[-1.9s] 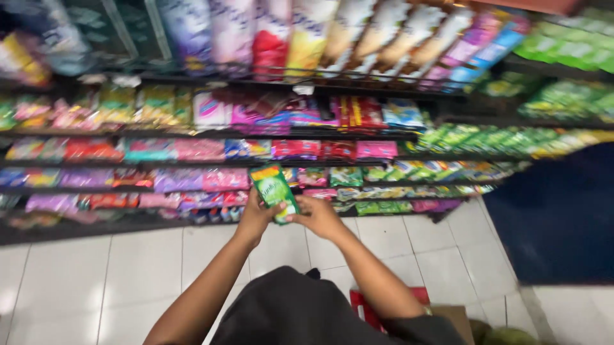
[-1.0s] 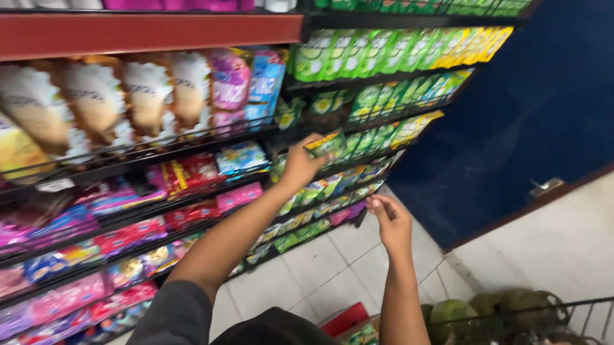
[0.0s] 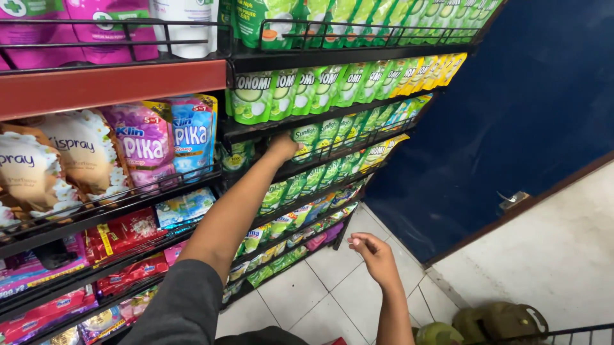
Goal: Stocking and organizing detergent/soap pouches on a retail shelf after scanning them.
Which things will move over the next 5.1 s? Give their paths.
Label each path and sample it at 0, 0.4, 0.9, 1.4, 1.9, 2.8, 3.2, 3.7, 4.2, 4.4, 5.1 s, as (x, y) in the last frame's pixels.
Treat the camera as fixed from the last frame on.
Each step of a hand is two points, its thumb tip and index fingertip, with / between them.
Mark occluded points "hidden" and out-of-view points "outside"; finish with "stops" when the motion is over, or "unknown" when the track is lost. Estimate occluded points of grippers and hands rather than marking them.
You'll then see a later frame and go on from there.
green Sunlight soap pouch: (304, 141) (311, 137) (312, 132) (325, 133) hidden hidden hidden hidden hidden hidden hidden
green Sunlight soap pouch: hidden hidden hidden hidden hidden hidden hidden outside (333, 342) outside outside
left hand: (304, 146)/(293, 133) (310, 146)/(301, 135) (309, 141)/(300, 131) (323, 176)/(317, 161) (282, 342)/(278, 339) outside outside outside outside/(342, 335) outside/(291, 341) outside/(259, 341)
right hand: (355, 240)/(352, 235) (355, 241)/(350, 236) (358, 243)/(353, 239) (355, 265)/(353, 260) outside outside outside outside (352, 342)/(343, 342) outside/(307, 343) outside/(286, 341)

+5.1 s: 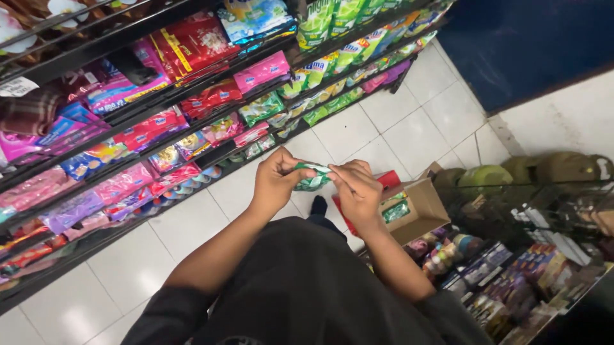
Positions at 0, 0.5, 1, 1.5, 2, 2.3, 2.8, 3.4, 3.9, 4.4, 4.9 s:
green Sunlight soap pouch: (313, 176) (392, 149) (390, 153) (291, 164) (200, 234) (177, 246) (135, 220) (139, 207) (141, 207) (130, 233) (173, 201)
black handheld barcode scanner: (129, 65) (129, 65) (129, 65) (129, 65) (129, 65) (181, 50) (242, 134) (212, 214) (214, 212) (183, 63) (162, 69)
left hand: (310, 171)/(301, 167) (388, 144)/(375, 142) (356, 126)/(385, 142) (275, 169)/(292, 154) (210, 235)/(198, 226) (188, 250)/(177, 239) (137, 230)/(134, 214) (109, 225)/(147, 196) (108, 226)/(144, 195) (105, 251)/(132, 213) (179, 215)/(149, 209)
right hand: (331, 174)/(332, 166) (417, 137)/(417, 133) (383, 154)/(374, 153) (332, 213)/(307, 184) (218, 146)/(209, 125) (184, 66)/(180, 26) (249, 176)/(239, 134) (238, 214)/(211, 201) (239, 213)/(214, 197) (199, 78)/(202, 62) (197, 204)/(185, 179)

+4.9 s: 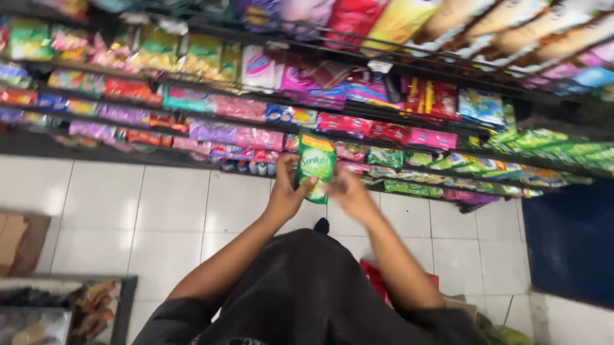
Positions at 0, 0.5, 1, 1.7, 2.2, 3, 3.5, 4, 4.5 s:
green Sunlight soap pouch: (316, 168) (410, 195) (577, 142) (580, 124) (584, 125) hidden hidden hidden hidden
left hand: (314, 179)/(299, 160) (406, 213)/(413, 194) (573, 156)/(563, 143) (567, 136)/(566, 116) (571, 136)/(571, 115) (497, 258)/(493, 256) (417, 291)/(412, 288) (399, 276)/(395, 273) (409, 288)/(406, 284)
right hand: (326, 183)/(332, 161) (412, 212)/(413, 201) (549, 227)/(546, 219) (565, 233)/(561, 226) (563, 236)/(557, 229) (473, 316)/(464, 316) (391, 328)/(393, 325) (400, 311)/(407, 310) (424, 331)/(425, 330)

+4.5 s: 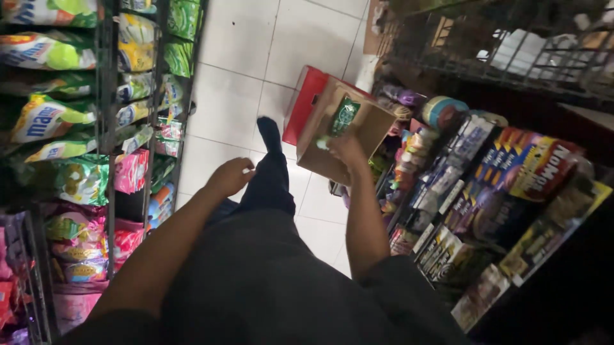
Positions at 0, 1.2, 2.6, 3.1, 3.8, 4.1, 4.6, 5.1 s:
green Sunlight soap pouch: (326, 143) outside outside outside outside outside outside outside
left hand: (254, 173)/(252, 168) outside outside outside outside outside outside outside
right hand: (333, 142)/(336, 137) outside outside outside outside outside outside outside

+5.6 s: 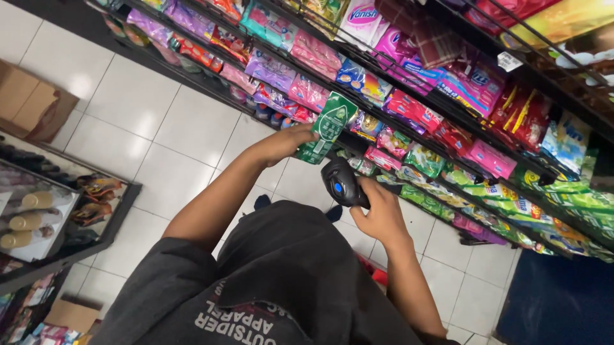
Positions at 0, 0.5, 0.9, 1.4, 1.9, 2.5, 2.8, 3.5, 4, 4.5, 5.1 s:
green Sunlight soap pouch: (325, 127) (311, 115) (306, 121) (354, 133) (422, 195) outside outside outside outside outside hidden
black handheld barcode scanner: (343, 184) (361, 154) (427, 90) (430, 69) stops
left hand: (315, 136)/(326, 128) (294, 112)/(311, 120) (285, 112)/(316, 123) (337, 149)/(345, 116) (407, 208)/(417, 194) outside outside (605, 179)/(611, 159) outside outside (468, 312)/(467, 309)
right hand: (356, 204)/(358, 178) (363, 181)/(374, 157) (417, 98)/(431, 96) (337, 167)/(346, 151) (410, 214)/(417, 206) (540, 281)/(540, 270) (543, 287)/(540, 278) (530, 279)/(527, 271) (531, 283)/(529, 274) (523, 289)/(522, 281) (407, 317)/(402, 314)

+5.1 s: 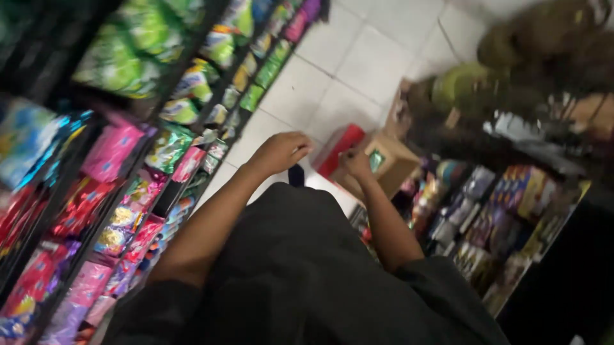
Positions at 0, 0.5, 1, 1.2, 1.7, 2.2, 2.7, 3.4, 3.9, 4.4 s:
green Sunlight soap pouch: (375, 160) (375, 160) (375, 160) (375, 160) (368, 144) (351, 147) (269, 177) (241, 200) (248, 198) (209, 212)
left hand: (308, 147)/(307, 144) (297, 176)/(295, 174) (300, 170)/(297, 167) (296, 169)/(293, 166) (297, 168)/(294, 166) (331, 155)/(337, 141) (263, 195)/(259, 180) (230, 226)/(225, 214) (229, 225)/(222, 221) (175, 230)/(189, 218)
right hand: (342, 154)/(340, 155) (367, 160)/(367, 159) (353, 128)/(353, 126) (352, 131)/(353, 132) (373, 144)/(376, 141) (355, 152)/(359, 134) (271, 196)/(268, 177) (243, 217)/(233, 208) (244, 208)/(236, 202) (202, 224)/(195, 217)

